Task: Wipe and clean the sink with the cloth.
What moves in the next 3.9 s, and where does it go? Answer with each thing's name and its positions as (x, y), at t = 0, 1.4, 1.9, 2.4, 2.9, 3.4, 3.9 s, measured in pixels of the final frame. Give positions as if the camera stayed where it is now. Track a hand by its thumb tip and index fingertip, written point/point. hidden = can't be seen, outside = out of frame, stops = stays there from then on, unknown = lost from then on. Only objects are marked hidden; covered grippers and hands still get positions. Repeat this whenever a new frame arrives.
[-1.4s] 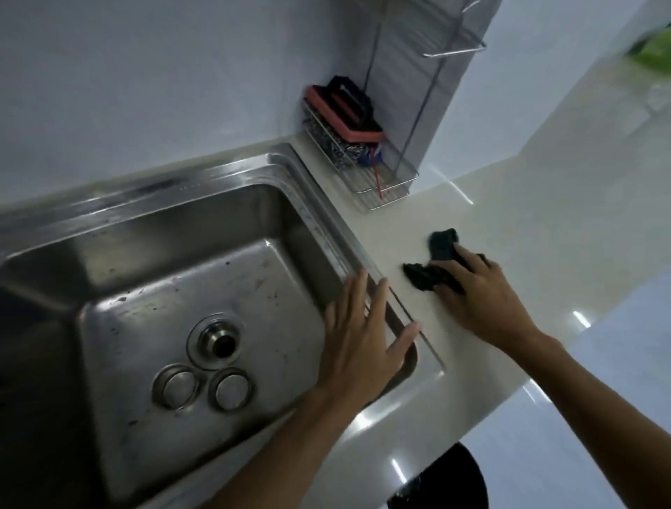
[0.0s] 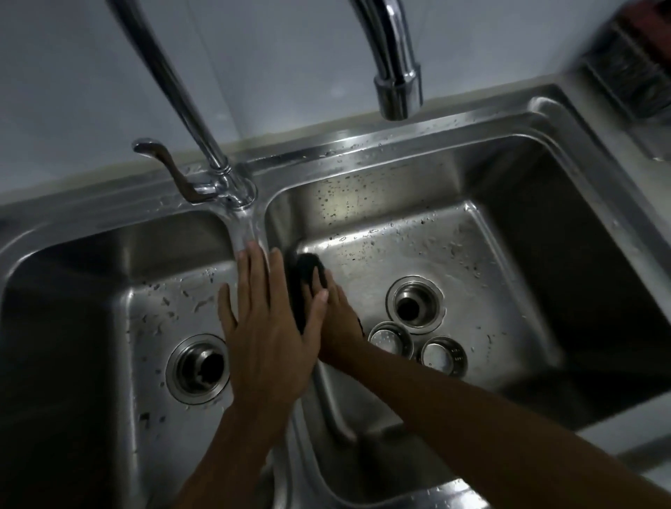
dark cloth: (308, 275) (444, 240) (466, 199) (494, 143) (288, 188) (423, 219) (493, 295)
right hand: (301, 315)/(306, 274) (462, 255)/(450, 224) unknown

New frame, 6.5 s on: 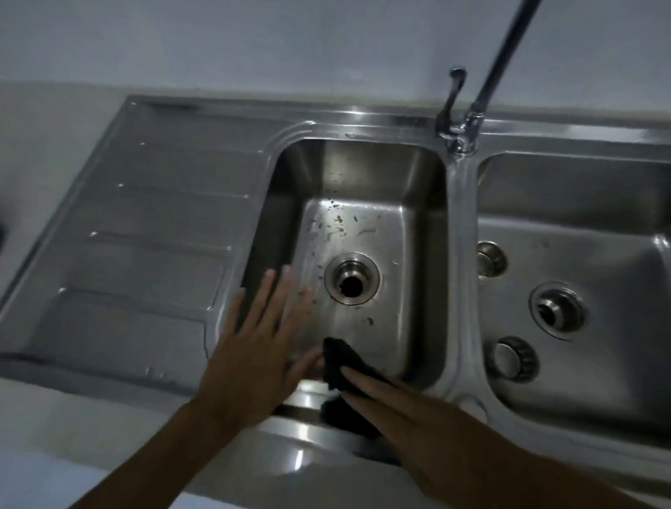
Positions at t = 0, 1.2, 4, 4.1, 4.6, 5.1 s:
dark cloth: (348, 386) (395, 223) (415, 194) (416, 203) (387, 111) (308, 142)
left hand: (316, 345)/(304, 288) (266, 256)/(245, 218) stops
right hand: (370, 425)/(329, 394) (389, 256)/(399, 234) (432, 216)/(443, 210) (435, 247)/(443, 239) (400, 148)/(401, 111) (341, 151)/(319, 119)

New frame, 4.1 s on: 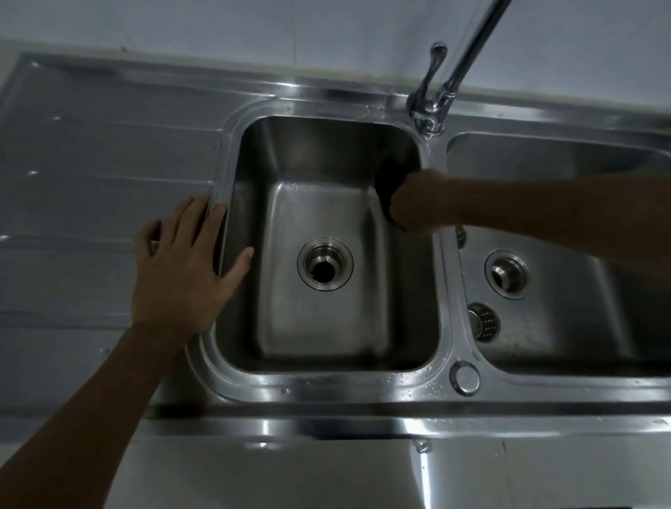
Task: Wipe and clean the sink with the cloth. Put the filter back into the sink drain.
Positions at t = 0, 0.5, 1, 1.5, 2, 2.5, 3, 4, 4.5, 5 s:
dark cloth: (390, 184) (356, 87) (272, 119) (249, 211) (324, 353) outside outside outside outside hidden
round metal drain filter: (481, 321) (481, 321) (481, 321) (481, 321) (481, 321) (481, 321) (481, 321) (494, 304) (496, 276) (503, 274)
left hand: (244, 247)/(213, 205) (244, 248)/(214, 207) (244, 247)/(213, 206) (243, 245)/(211, 208) (292, 315)/(263, 277) outside outside (514, 316)/(498, 283) (526, 291)/(510, 255) (444, 246)/(450, 208)
right hand: (415, 226)/(419, 218) (375, 127)/(373, 88) (312, 129)/(287, 93) (249, 217)/(245, 196) (330, 354)/(333, 360) outside outside (520, 313)/(517, 273) (522, 288)/(524, 254) (464, 248)/(470, 216)

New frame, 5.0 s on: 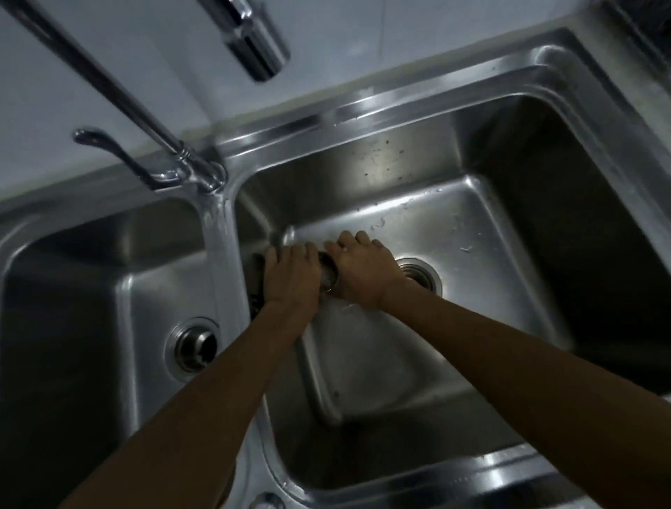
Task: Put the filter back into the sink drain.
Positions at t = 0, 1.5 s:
round metal drain filter: (326, 273) (191, 353)
left hand: (311, 291)/(306, 244) (198, 367)/(177, 326)
right hand: (326, 290)/(329, 246) (188, 366)/(184, 325)

